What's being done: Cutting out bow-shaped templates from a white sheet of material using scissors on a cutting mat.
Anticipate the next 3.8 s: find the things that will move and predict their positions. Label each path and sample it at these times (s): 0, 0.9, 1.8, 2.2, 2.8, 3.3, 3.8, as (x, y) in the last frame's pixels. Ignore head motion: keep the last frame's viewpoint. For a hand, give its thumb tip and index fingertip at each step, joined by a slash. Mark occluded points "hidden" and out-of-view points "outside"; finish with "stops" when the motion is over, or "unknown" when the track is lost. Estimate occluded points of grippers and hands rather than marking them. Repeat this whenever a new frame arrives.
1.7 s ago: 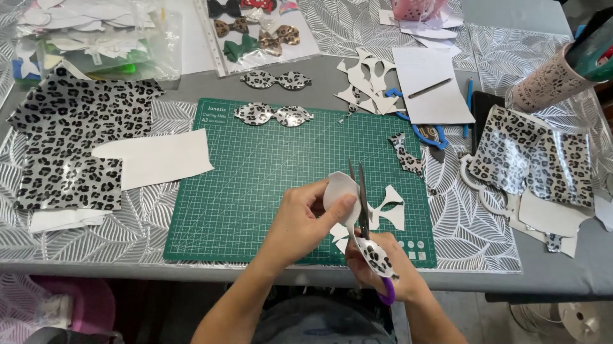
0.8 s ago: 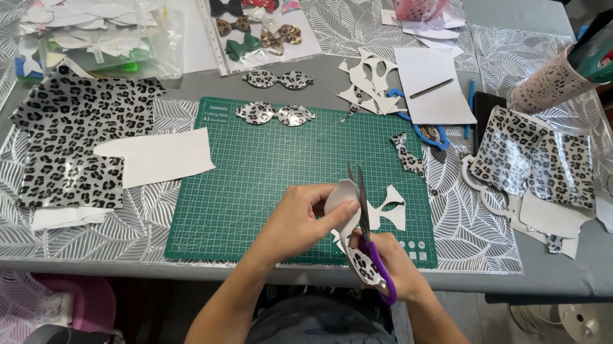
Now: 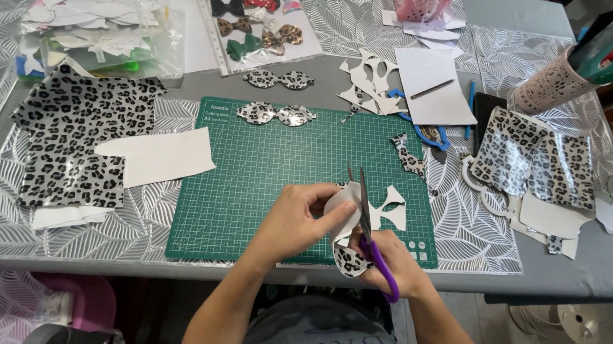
purple-handled scissors: (369, 238) (369, 238) (367, 234) (364, 235) (410, 219) (423, 211) (381, 155)
leopard-print bow cutout: (343, 229) (342, 221) (353, 222) (351, 225) (270, 182) (275, 108) (284, 108)
left hand: (354, 206)/(347, 221) (354, 209)/(356, 216) (359, 200)/(358, 209) (357, 199)/(359, 209) (264, 158)/(266, 165) (320, 123)/(302, 98) (289, 129)/(289, 102)
right hand: (357, 272)/(368, 260) (352, 266)/(368, 265) (350, 262)/(362, 263) (342, 255)/(348, 267) (383, 238)/(393, 243) (395, 228)/(400, 234) (394, 181)/(386, 148)

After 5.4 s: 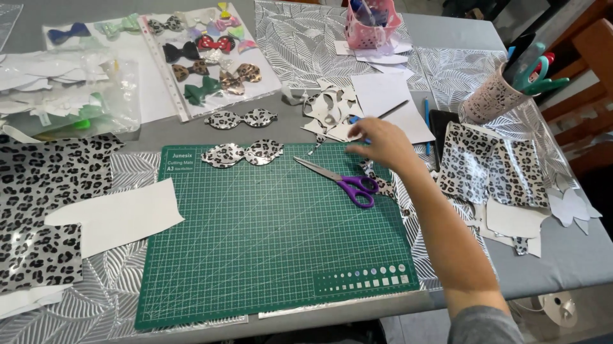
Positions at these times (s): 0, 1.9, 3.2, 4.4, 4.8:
leopard-print sheet with white backing: (469, 162) (484, 155) (314, 224) (323, 213) (296, 248)
right hand: (347, 153)/(351, 137) (485, 170)/(495, 153) (316, 229)/(313, 225) (392, 152)/(395, 146) (348, 189)/(340, 180)

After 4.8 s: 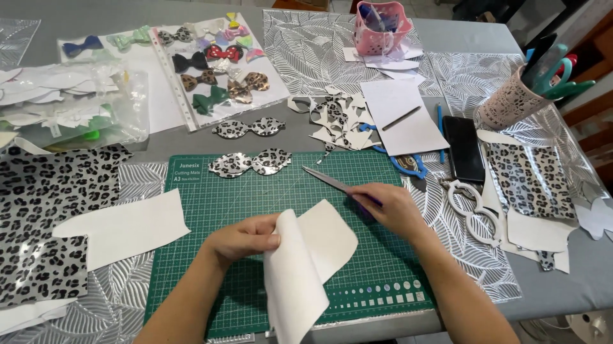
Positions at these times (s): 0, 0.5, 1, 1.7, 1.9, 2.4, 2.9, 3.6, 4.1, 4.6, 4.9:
purple-handled scissors: (349, 189) (351, 190) (392, 191) (409, 225) (415, 232) (419, 273) (381, 304) (376, 302) (378, 306) (384, 316) (389, 320)
leopard-print sheet with white backing: (302, 261) (316, 220) (321, 224) (321, 244) (322, 254) (320, 233) (324, 246) (316, 250) stops
left hand: (284, 239)/(309, 220) (293, 195)/(298, 177) (315, 219)/(304, 188) (327, 255)/(320, 224) (336, 260)/(332, 231) (339, 253)/(328, 228) (347, 264)/(334, 246) (343, 271)/(328, 254) (342, 274)/(326, 255) (341, 275)/(327, 252) (342, 279)/(328, 254)
right hand: (357, 198)/(348, 188) (377, 211)/(368, 189) (398, 224)/(397, 195) (373, 244)/(381, 241) (374, 253)/(386, 252) (408, 306)/(390, 295) outside/(349, 321) (362, 341)/(343, 326) outside/(354, 336) outside outside

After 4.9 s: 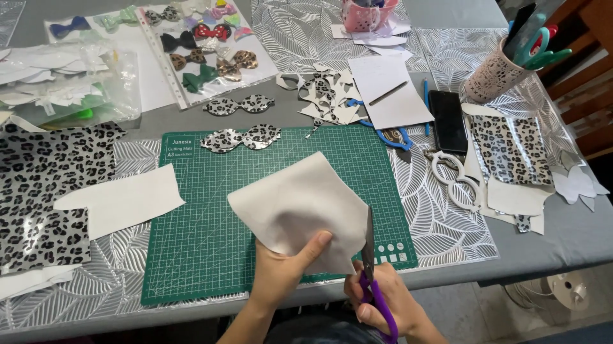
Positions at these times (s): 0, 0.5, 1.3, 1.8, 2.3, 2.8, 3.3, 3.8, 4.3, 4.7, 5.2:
purple-handled scissors: (369, 270) (371, 275) (368, 268) (369, 266) (368, 266) (368, 259) (370, 257) (368, 252) (366, 256) stops
leopard-print sheet with white backing: (304, 209) (302, 211) (305, 217) (305, 215) (311, 238) (307, 208) (311, 218) (309, 221) (305, 215) stops
left hand: (326, 234)/(313, 214) (324, 235)/(311, 210) (329, 241)/(318, 219) (328, 241)/(320, 220) (307, 237)/(314, 205) (332, 228)/(319, 219) (332, 229)/(314, 211) (332, 236)/(319, 220) stops
right hand: (359, 308)/(361, 301) (362, 311)/(369, 306) (364, 308)/(359, 293) (362, 303)/(366, 293) (358, 303)/(370, 294) (361, 295)/(358, 288) (354, 290)/(344, 269) (357, 291)/(330, 259) (353, 290)/(350, 298) (360, 296)/(354, 286) (358, 295)/(349, 288)

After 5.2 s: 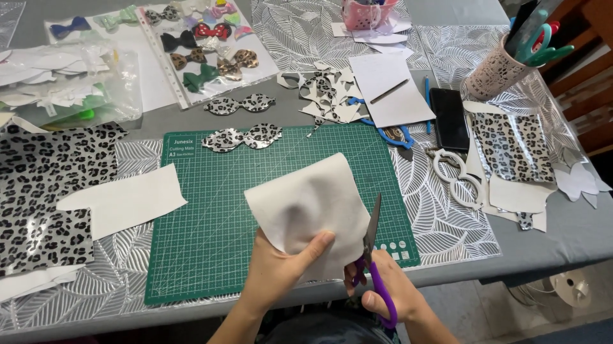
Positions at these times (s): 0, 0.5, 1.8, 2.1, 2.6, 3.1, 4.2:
leopard-print sheet with white backing: (309, 211) (309, 211) (314, 217) (315, 219) (317, 222) (320, 217) (316, 214)
left hand: (330, 236)/(317, 213) (326, 234)/(317, 213) (321, 237)/(319, 221) (321, 239)/(322, 217) (319, 243)/(322, 219) (336, 233)/(329, 220) (329, 233)/(321, 219)
right hand: (361, 294)/(351, 286) (362, 293)/(362, 286) (365, 304)/(369, 293) (366, 306)/(375, 296) (370, 311)/(380, 299) (364, 297)/(363, 289) (348, 287)/(349, 283)

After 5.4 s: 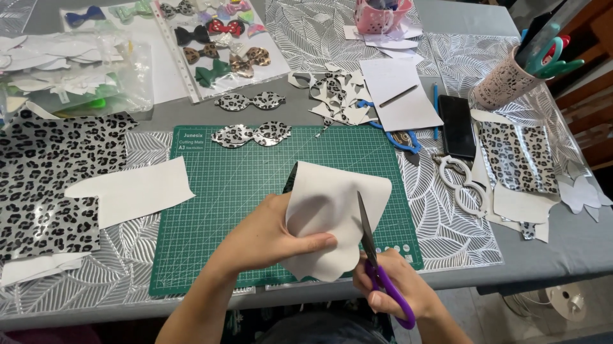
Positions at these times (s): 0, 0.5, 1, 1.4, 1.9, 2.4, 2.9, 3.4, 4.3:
purple-handled scissors: (374, 260) (376, 269) (365, 245) (354, 251) (356, 249) (360, 253) (366, 259) (368, 260) (363, 257)
leopard-print sheet with white backing: (332, 216) (332, 220) (321, 183) (309, 186) (308, 191) (307, 194) stops
left hand: (333, 241)/(330, 217) (329, 243)/(339, 214) (293, 265)/(311, 201) (335, 209)/(320, 186) (337, 217)/(324, 195) (337, 221)/(322, 197) (338, 228)/(324, 199) (337, 230)/(327, 208) (323, 210)/(326, 195)
right hand: (368, 299)/(371, 291) (375, 309)/(383, 302) (348, 271)/(353, 275) (338, 277)/(345, 278) (347, 279)/(347, 273) (353, 286)/(354, 283) (357, 294)/(368, 291) (358, 297)/(373, 294) (358, 297)/(365, 290)

